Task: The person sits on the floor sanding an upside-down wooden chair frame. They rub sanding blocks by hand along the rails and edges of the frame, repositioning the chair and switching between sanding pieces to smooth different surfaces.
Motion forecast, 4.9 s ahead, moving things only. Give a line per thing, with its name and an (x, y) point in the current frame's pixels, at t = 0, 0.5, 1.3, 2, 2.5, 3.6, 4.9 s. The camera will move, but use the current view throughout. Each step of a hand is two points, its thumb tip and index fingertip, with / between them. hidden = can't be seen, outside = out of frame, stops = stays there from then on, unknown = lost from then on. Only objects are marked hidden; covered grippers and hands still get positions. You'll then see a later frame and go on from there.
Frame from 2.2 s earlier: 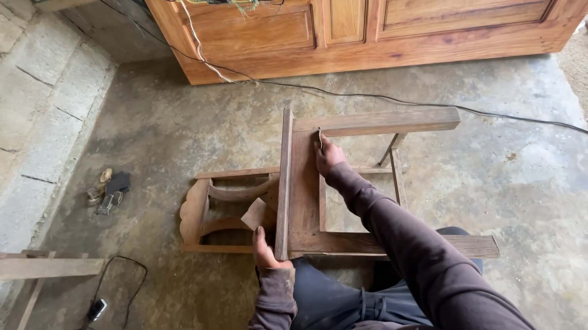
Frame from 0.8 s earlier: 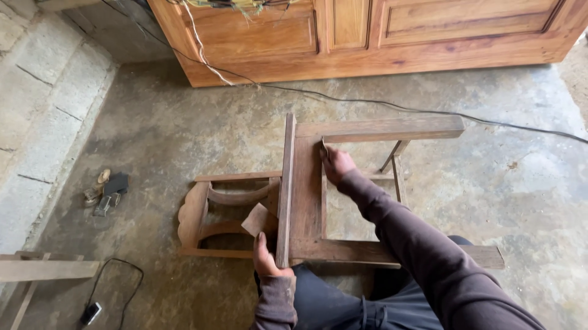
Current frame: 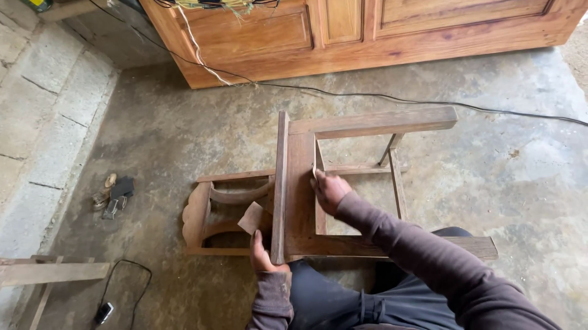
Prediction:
flat square sandpaper piece: (255, 219) (257, 214) (258, 217) (259, 219) (259, 217) (259, 215) (268, 221)
folded sandpaper piece: (315, 176) (317, 137) (318, 145) (320, 159) (320, 154) (319, 151) (321, 145)
left hand: (266, 237)/(260, 225) (274, 238)/(259, 227) (269, 238)/(263, 226) (284, 241)/(261, 230) (281, 242)/(261, 230) (271, 235)/(262, 224) (280, 240)/(269, 230)
right hand: (312, 177)/(315, 170) (314, 140)/(318, 146) (314, 145)/(317, 146) (316, 163)/(321, 163) (316, 158)/(320, 162) (314, 154)/(322, 162) (318, 148)/(319, 145)

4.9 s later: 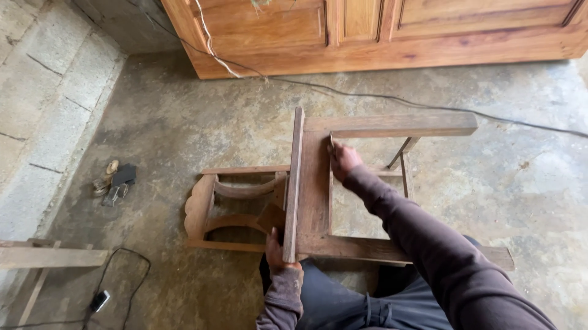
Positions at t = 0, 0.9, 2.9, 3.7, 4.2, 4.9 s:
folded sandpaper piece: (332, 144) (330, 136) (329, 168) (331, 182) (329, 195) (328, 179)
left hand: (284, 238)/(273, 228) (292, 242)/(291, 233) (273, 233)/(282, 223) (290, 232)/(277, 224) (291, 234)/(286, 224) (273, 232)/(281, 224)
right hand: (329, 147)/(329, 144) (328, 141)/(330, 144) (324, 173)/(328, 182) (325, 183)/(331, 192) (324, 197)/(332, 203) (322, 187)/(328, 195)

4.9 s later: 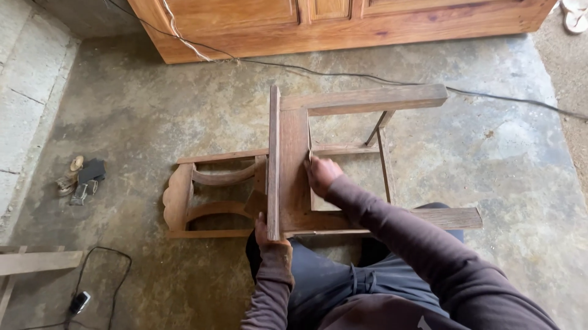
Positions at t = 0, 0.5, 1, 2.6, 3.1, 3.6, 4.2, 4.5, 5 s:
flat square sandpaper piece: (256, 204) (257, 204) (257, 204) (254, 205) (253, 205) (251, 207) (224, 230) (288, 256) (397, 243)
folded sandpaper piece: (310, 159) (310, 150) (310, 146) (308, 164) (306, 172) (303, 178) (349, 162) (357, 247) (379, 240)
left hand: (257, 216)/(266, 208) (263, 216)/(268, 208) (269, 218)/(268, 209) (262, 218)/(266, 209) (255, 215)/(265, 205) (253, 215)/(264, 205) (227, 240)/(226, 238) (278, 274)/(280, 264) (393, 257)/(378, 256)
right hand: (304, 167)/(311, 174) (306, 157)/(313, 167) (304, 152)/(312, 160) (303, 167)/(310, 175) (302, 176)/(310, 183) (302, 180)/(308, 185) (351, 158)/(347, 165) (369, 241)/(361, 236) (410, 248)/(396, 235)

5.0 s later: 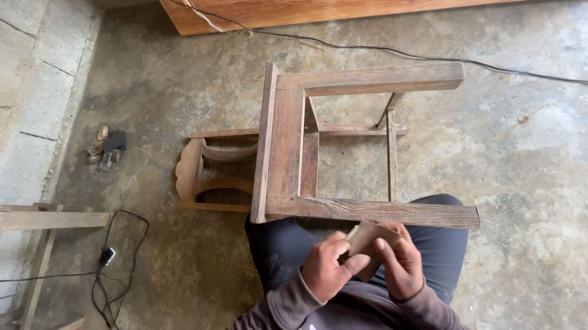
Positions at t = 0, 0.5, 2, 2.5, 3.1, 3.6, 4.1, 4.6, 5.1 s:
flat square sandpaper piece: (374, 242) (461, 188) (459, 187) (462, 190) (460, 187) (459, 189) (456, 189) (459, 191) (459, 194)
folded sandpaper piece: (353, 238) (306, 163) hidden hidden hidden hidden hidden (303, 155) hidden
left hand: (364, 258)/(352, 255) (304, 152)/(307, 143) (302, 162)/(305, 156) (307, 179)/(313, 169) (303, 173)/(310, 161) (309, 157)/(312, 148) (293, 140)/(303, 129) (298, 148)/(306, 126) (298, 139)/(302, 130)
right hand: (386, 248)/(375, 233) (461, 189)/(462, 183) (463, 187)/(463, 187) (464, 187)/(464, 187) (462, 186)/(462, 187) (461, 187)/(461, 187) stops

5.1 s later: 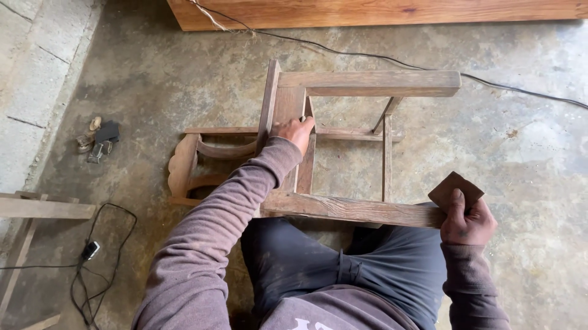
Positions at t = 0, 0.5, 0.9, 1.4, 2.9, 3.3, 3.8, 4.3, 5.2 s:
folded sandpaper piece: hidden hidden hidden (303, 145) (317, 140) (318, 140) (317, 141) (321, 149) (323, 144)
left hand: (302, 131)/(306, 122) (296, 157)/(306, 150) (299, 120)/(308, 103) (301, 154)/(296, 152) (307, 156)/(302, 156) (309, 155)/(305, 156) (304, 159)/(299, 157) stops

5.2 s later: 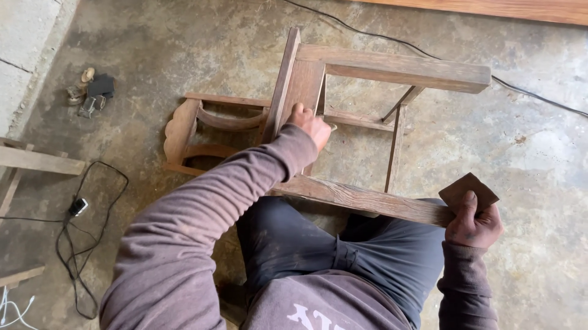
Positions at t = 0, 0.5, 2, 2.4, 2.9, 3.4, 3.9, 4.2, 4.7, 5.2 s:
folded sandpaper piece: (332, 127) (331, 124) (324, 109) (326, 101) (329, 86) (331, 74) (321, 69) (315, 85) (315, 91) (313, 106)
left hand: (309, 142)/(306, 139) (314, 142)/(310, 136) (309, 132)/(306, 125) (306, 126)/(302, 120) (302, 154)/(295, 141) (316, 93)/(311, 91) (315, 88)/(308, 91) (314, 105)/(309, 106) (313, 110)/(308, 111) (308, 125)/(305, 124)

